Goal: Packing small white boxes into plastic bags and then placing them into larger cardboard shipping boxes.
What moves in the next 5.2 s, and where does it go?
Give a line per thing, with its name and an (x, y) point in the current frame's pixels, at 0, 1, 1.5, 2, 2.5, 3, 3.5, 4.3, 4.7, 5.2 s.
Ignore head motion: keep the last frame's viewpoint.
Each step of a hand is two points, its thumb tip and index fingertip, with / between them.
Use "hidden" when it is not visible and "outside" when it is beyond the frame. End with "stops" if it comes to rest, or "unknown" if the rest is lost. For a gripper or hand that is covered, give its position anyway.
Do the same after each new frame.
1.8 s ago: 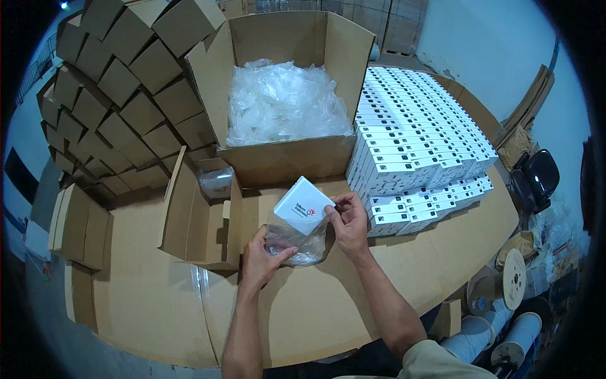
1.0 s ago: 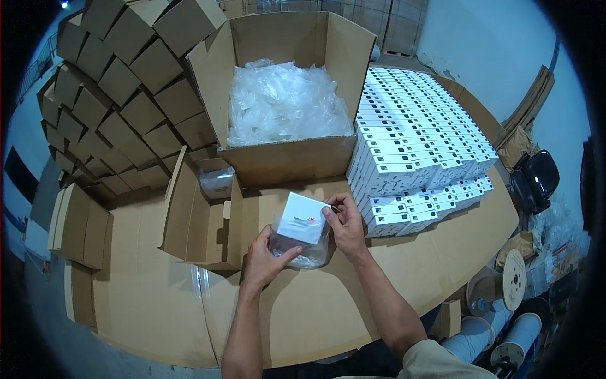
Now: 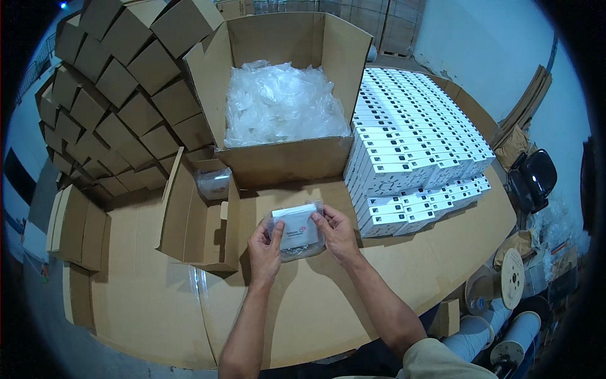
small white box with red logo: (295, 226) (299, 228) (300, 232) (302, 233) (301, 233) (303, 234) (304, 233) (298, 233) (276, 186) (219, 171)
clear plastic bag: (297, 233) (299, 223) (300, 229) (302, 229) (302, 229) (301, 233) (303, 233) (297, 234) (273, 187) (217, 171)
left hand: (282, 222)/(282, 217) (280, 221)/(272, 200) (290, 226)/(289, 220) (283, 220)/(279, 226) (283, 220)/(277, 222) (279, 223)/(266, 212) (294, 234)/(294, 222) (294, 237)/(286, 221) (297, 260)/(273, 233) (303, 301)/(276, 273)
right hand: (311, 215)/(306, 206) (326, 212)/(319, 192) (311, 228)/(308, 218) (313, 220)/(319, 221) (321, 225)/(316, 207) (310, 232)/(308, 219) (315, 234)/(308, 221) (310, 232)/(307, 219) (296, 194)/(294, 183) (243, 170)/(238, 161)

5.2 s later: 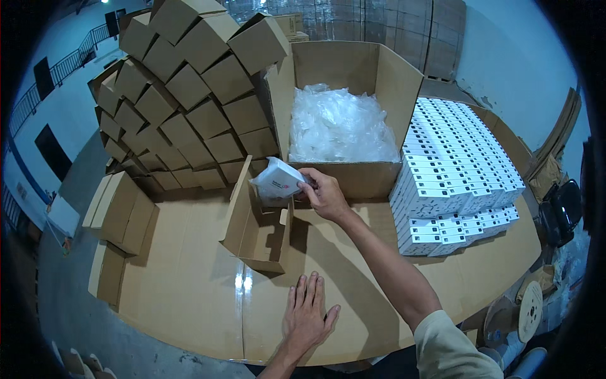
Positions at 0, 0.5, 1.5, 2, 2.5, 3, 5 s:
small white box with red logo: (279, 181) (271, 186) (274, 194) stops
clear plastic bag: (277, 181) (270, 186) (273, 193) stops
right hand: (302, 182)/(298, 174) (287, 187)/(280, 177) (290, 194)/(285, 188) (300, 207)/(286, 187) (385, 216)/(384, 180) (466, 248)/(469, 227) (357, 230)/(358, 220)

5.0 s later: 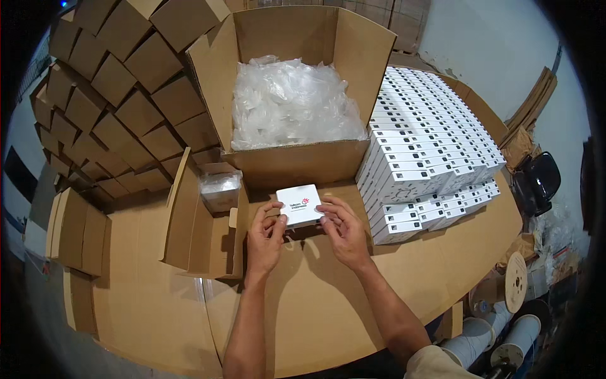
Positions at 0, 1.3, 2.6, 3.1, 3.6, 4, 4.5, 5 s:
small white box with red logo: (300, 206) (318, 211) stops
clear plastic bag: hidden hidden (310, 199) (314, 256) (307, 254) (313, 257) (308, 250) (312, 249)
left hand: (285, 217)/(282, 207) (296, 166)/(291, 155) (278, 211)/(274, 207) (301, 246)/(298, 239) (285, 237)/(294, 245) (286, 238)/(290, 245) (284, 240)/(285, 240) (287, 245)/(282, 244)
right hand: (321, 222)/(321, 210) (340, 226)/(337, 200) (342, 236)/(338, 219) (325, 243)/(319, 246) (330, 233)/(328, 237) (339, 229)/(337, 241) (330, 239)/(329, 246) (341, 237)/(340, 241)

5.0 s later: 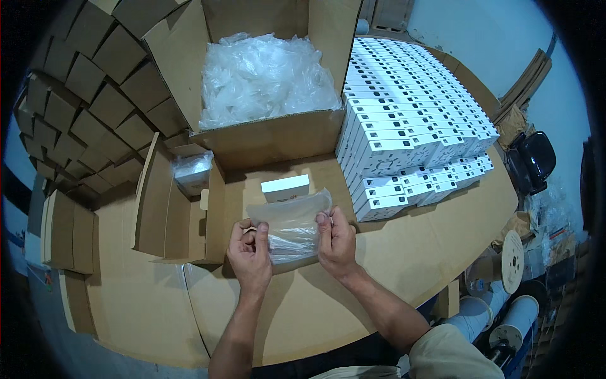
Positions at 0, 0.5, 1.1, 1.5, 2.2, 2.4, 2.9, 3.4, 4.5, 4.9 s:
clear plastic bag: (291, 229) (296, 244) (296, 240) (300, 245) (299, 243) (298, 241) (297, 239) (293, 239) (286, 226) (285, 227)
left hand: (264, 226)/(260, 224) (260, 222)/(269, 229) (259, 223)/(268, 220) (295, 237)/(276, 220) (304, 254)/(288, 226) (302, 253)/(289, 227) (302, 250)/(288, 227) (297, 245)/(282, 225) (293, 249)/(277, 229) (292, 249)/(275, 228)
right hand: (321, 215)/(321, 220) (309, 218)/(307, 217) (326, 206)/(326, 197) (311, 215)/(317, 197) (311, 216)/(311, 207) (311, 216)/(310, 205) (310, 218)/(311, 211) (308, 228)/(307, 222) (328, 184)/(317, 169) (307, 196)/(303, 179)

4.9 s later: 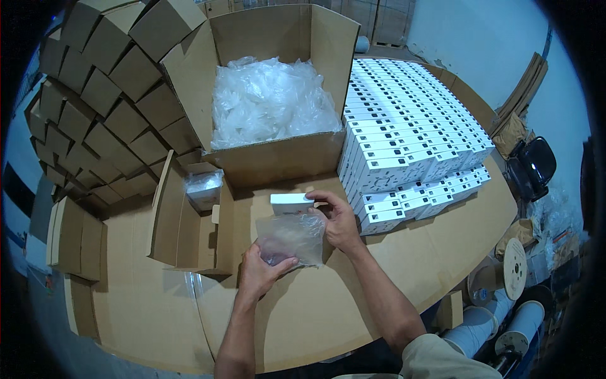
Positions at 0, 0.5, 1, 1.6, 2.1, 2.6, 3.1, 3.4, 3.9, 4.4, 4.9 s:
small white box with red logo: (292, 204) (300, 183) (300, 193) (298, 218) (298, 221) (293, 231) (285, 226) (293, 243) (294, 235) stops
left hand: (297, 261)/(281, 242) (297, 262)/(281, 240) (296, 261)/(283, 241) (297, 261)/(284, 243) (297, 261)/(285, 239) (300, 258)/(288, 241) (272, 231)/(275, 228) (272, 229)/(275, 224) (262, 225)/(276, 219) (287, 234)/(281, 224) (278, 229)/(275, 231)
right hand: (311, 212)/(307, 196) (321, 201)/(332, 189) (325, 202)/(335, 192) (324, 209)/(331, 199) (320, 206)/(325, 204) (313, 215)/(319, 211) (303, 226)/(302, 223) (305, 219)/(298, 216) (313, 212)/(298, 209) (303, 236)/(299, 221) (306, 227)/(306, 227)

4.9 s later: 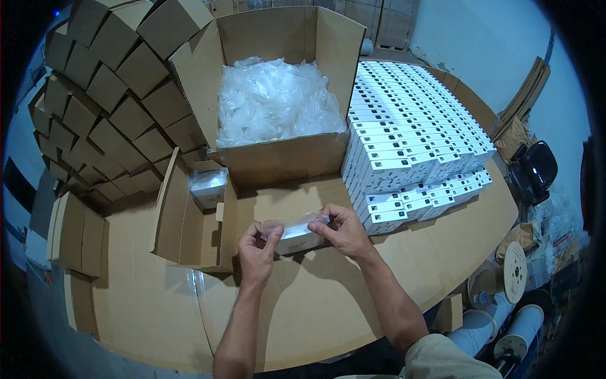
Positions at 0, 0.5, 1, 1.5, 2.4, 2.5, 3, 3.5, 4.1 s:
small white box with red logo: (298, 237) (300, 236) (298, 237) (302, 236) (296, 237) (297, 237) (275, 199) (208, 181) (206, 191)
clear plastic bag: (296, 233) (298, 234) (296, 236) (301, 235) (296, 237) (297, 237) (272, 199) (206, 181) (204, 190)
left hand: (281, 228)/(278, 231) (278, 224)/(270, 225) (278, 226)/(265, 217) (290, 238)/(294, 227) (296, 239)/(289, 228) (296, 240)/(289, 230) (298, 277)/(271, 247) (302, 309)/(277, 280) (303, 307)/(277, 279)
right hand: (309, 227)/(309, 226) (318, 223)/(312, 211) (307, 237)/(299, 225) (305, 239)/(301, 225) (308, 234)/(304, 219) (308, 235)/(303, 220) (296, 206)/(295, 193) (236, 182)/(233, 169) (225, 190)/(215, 181)

